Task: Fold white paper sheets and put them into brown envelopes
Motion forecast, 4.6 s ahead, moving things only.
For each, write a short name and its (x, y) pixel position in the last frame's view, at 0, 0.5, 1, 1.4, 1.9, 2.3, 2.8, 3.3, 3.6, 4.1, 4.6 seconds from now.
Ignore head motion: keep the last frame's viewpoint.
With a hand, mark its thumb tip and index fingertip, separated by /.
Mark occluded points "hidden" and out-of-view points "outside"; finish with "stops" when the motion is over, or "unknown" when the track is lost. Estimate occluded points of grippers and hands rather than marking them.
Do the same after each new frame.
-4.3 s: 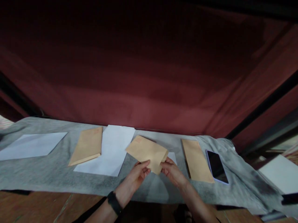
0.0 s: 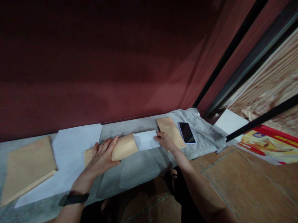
brown envelope: (116, 150) (128, 148) (130, 148) (129, 147) (132, 133) (129, 137) (133, 140) (132, 138) (132, 138) (133, 140) (133, 142)
left hand: (117, 159)/(117, 137) (127, 159)/(129, 138) (129, 158)/(131, 137) (129, 157)/(130, 137) (134, 147)/(134, 145) (135, 153)/(132, 150) (130, 155)/(128, 147) (141, 155)/(142, 144) (142, 155)/(143, 143) (138, 141)/(138, 133) (138, 135)/(139, 127)
right hand: (155, 138)/(158, 141) (145, 142)/(146, 148) (146, 144)/(144, 144) (144, 143)/(143, 140) (145, 142)/(144, 137) (144, 145)/(145, 143) (147, 146)/(143, 140) (145, 149)/(140, 144) (145, 151)/(140, 143) stops

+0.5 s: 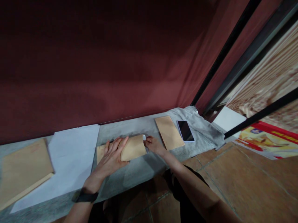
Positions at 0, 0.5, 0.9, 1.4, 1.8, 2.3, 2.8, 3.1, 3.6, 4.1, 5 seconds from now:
brown envelope: (126, 149) (128, 148) (128, 147) (130, 133) (126, 137) (131, 140) (130, 138) (130, 138) (132, 140) (131, 142) (131, 143)
left hand: (126, 159)/(127, 138) (127, 159)/(129, 137) (128, 158)/(128, 137) (132, 147)/(133, 145) (134, 153)/(130, 150) (129, 155)/(126, 147) (140, 155)/(140, 143) (141, 155)/(141, 143) (136, 141)/(136, 133) (136, 134)/(137, 127) (146, 166)/(145, 153)
right hand: (144, 142)/(144, 147) (144, 144)/(142, 143) (142, 142)/(141, 140) (143, 142)/(143, 137) (142, 145)/(143, 143) (146, 146)/(142, 140) (143, 149)/(138, 143) (143, 150)/(139, 143) (143, 152)/(139, 143) (143, 152)/(138, 143) (146, 148)/(141, 147)

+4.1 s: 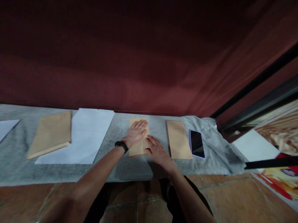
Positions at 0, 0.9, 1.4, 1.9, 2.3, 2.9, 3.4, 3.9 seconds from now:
brown envelope: (139, 137) (139, 138) (138, 135) (139, 135) (139, 135) (141, 130) (139, 139) (139, 140)
left hand: (145, 131)/(148, 123) (147, 165)/(149, 152) (141, 157)/(147, 152) (141, 151)/(136, 141) (135, 153)/(136, 136) (136, 137)/(128, 125) (140, 138)/(137, 131) (146, 136)/(146, 129)
right hand: (147, 150)/(144, 140) (151, 148)/(146, 145) (152, 148)/(146, 145) (143, 161)/(142, 149) (141, 160)/(143, 147) (152, 140)/(150, 141) (145, 148)/(145, 153) (143, 152)/(142, 158)

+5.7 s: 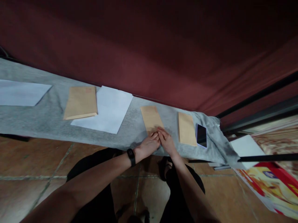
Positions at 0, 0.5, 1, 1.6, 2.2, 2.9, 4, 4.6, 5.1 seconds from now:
brown envelope: (152, 121) (152, 122) (153, 123) (152, 122) (152, 120) (155, 119) (187, 129) stops
white paper sheet: (109, 110) (109, 110) (109, 110) (109, 110) (109, 110) (109, 110) (109, 110) (109, 110) (143, 130)
left hand: (157, 142)/(160, 140) (161, 157)/(161, 141) (160, 159)/(160, 143) (153, 148)/(157, 139) (149, 141)/(153, 139) (150, 138)/(157, 136) (137, 123)/(137, 120) (121, 121)/(119, 118) (155, 141)/(156, 140)
right hand: (160, 133)/(156, 130) (145, 121)/(144, 116) (147, 121)/(147, 114) (162, 139)/(162, 139) (159, 136)/(160, 136) (160, 131)/(161, 134) (187, 140)/(190, 144) (178, 142)/(177, 144) unknown

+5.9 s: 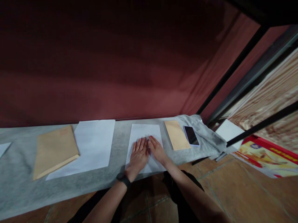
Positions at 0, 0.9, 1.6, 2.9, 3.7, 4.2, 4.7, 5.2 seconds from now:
white paper sheet: (146, 147) (145, 146) (148, 146) (145, 137) (145, 140) (145, 140) (145, 141) (147, 136)
left hand: (146, 151)/(146, 142) (154, 134)/(154, 129) (142, 164)/(142, 153) (133, 142)/(127, 134) (142, 141)/(141, 133) (133, 142)/(128, 135) (132, 142)/(127, 138) unknown
right hand: (151, 144)/(149, 137) (154, 143)/(156, 135) (147, 159)/(146, 149) (160, 142)/(160, 138) (146, 140)/(146, 134) (153, 140)/(156, 132) (146, 147)/(148, 138) (142, 151)/(140, 140)

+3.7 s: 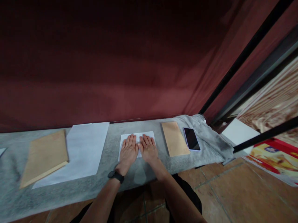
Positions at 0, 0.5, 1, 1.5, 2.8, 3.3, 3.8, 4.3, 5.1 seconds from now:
left hand: (136, 146)/(135, 137) (126, 147)/(121, 139) (125, 148)/(120, 142) unknown
right hand: (139, 145)/(140, 138) (147, 144)/(152, 136) (140, 153)/(143, 142) (134, 159)/(132, 146) (151, 144)/(152, 140) (139, 143)/(138, 137) (141, 144)/(144, 136) (148, 145)/(150, 136) (150, 148)/(152, 140)

